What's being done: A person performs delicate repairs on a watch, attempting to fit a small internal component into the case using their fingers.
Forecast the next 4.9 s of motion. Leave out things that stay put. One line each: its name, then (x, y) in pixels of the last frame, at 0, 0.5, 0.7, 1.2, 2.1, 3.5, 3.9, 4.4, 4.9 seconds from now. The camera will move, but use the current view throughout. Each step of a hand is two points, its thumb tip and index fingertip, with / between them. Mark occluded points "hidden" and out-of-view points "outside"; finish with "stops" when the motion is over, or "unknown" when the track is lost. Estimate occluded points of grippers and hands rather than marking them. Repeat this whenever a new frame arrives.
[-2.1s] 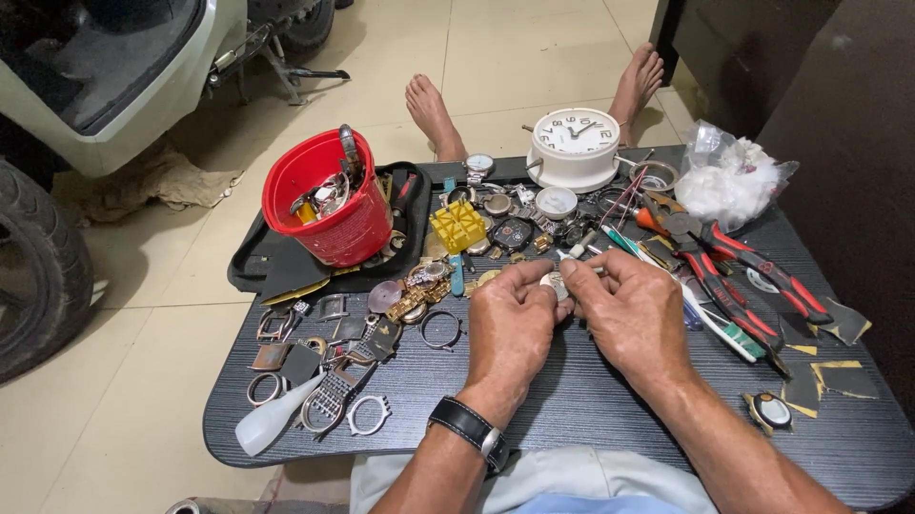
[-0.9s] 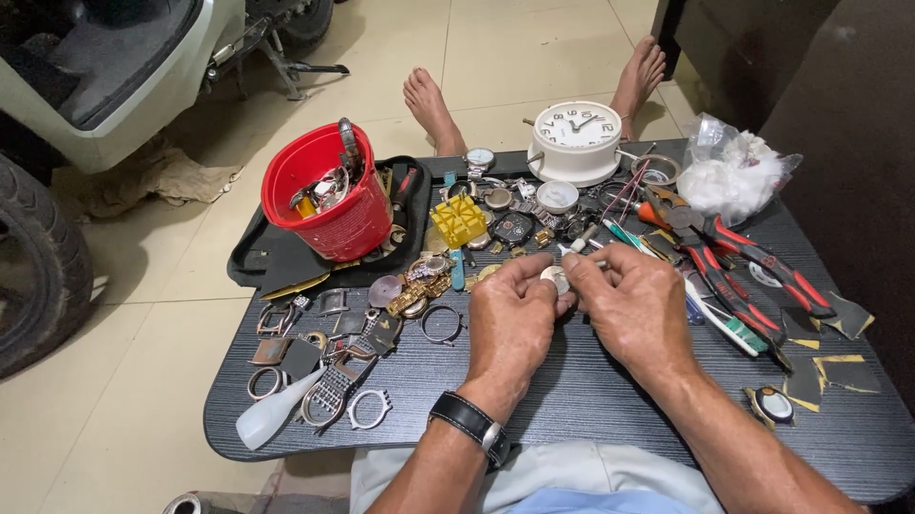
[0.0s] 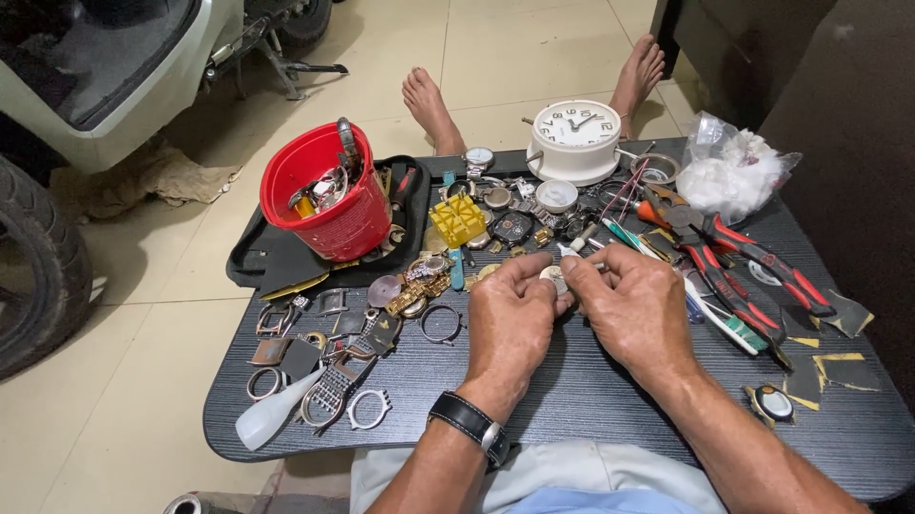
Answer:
left hand: (539, 293)/(544, 260) (538, 292)/(543, 258) (539, 288)/(543, 258) (545, 283)/(547, 255) (537, 280)/(541, 255) stops

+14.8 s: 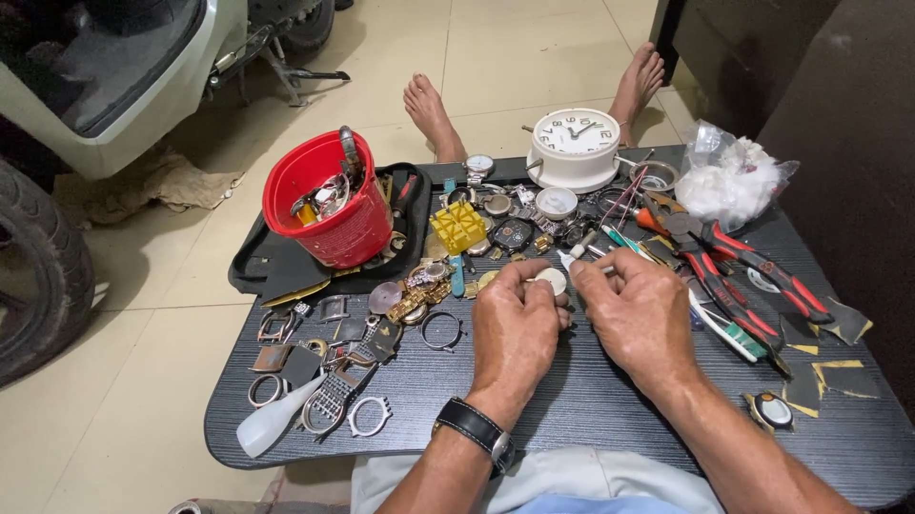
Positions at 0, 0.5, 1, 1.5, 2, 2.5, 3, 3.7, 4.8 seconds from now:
left hand: (535, 288)/(545, 267) (534, 288)/(542, 266) (535, 289)/(541, 267) (535, 290)/(542, 266) (536, 288)/(543, 264) (536, 288)/(548, 263) (543, 293)/(545, 262) (536, 288)/(544, 262) (554, 293)/(562, 269)
right hand: (582, 272)/(581, 280) (580, 273)/(580, 283) (580, 274)/(580, 282) (593, 265)/(589, 272) (581, 261)/(583, 274) (579, 263)/(580, 277) (580, 263)/(582, 275) (582, 261)/(584, 271) (589, 253)/(591, 264)

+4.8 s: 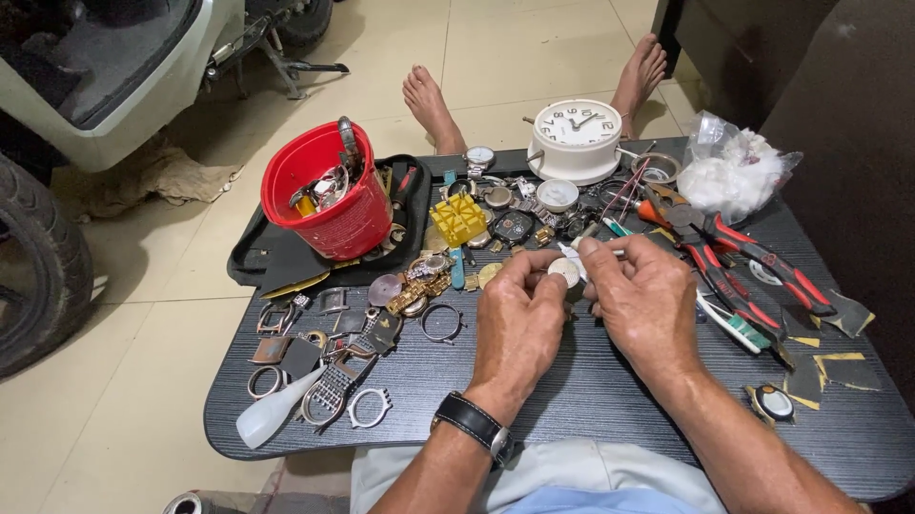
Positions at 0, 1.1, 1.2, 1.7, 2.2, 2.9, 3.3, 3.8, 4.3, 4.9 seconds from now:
left hand: (554, 285)/(562, 261) (541, 270)/(554, 262) (542, 269)/(557, 262) (541, 270)/(558, 262) (537, 273)/(555, 262) (541, 275)/(561, 263) (541, 278)/(563, 265) (530, 275)/(542, 251) (532, 277)/(543, 255) (540, 270)/(543, 257)
right hand: (589, 245)/(591, 256) (573, 247)/(578, 259) (579, 246)/(583, 255) (571, 252)/(578, 266) (570, 252)/(577, 265) (568, 254)/(575, 267) (570, 256)/(574, 273) (573, 263)/(576, 274) (573, 258)/(578, 271) (571, 265)/(573, 279)

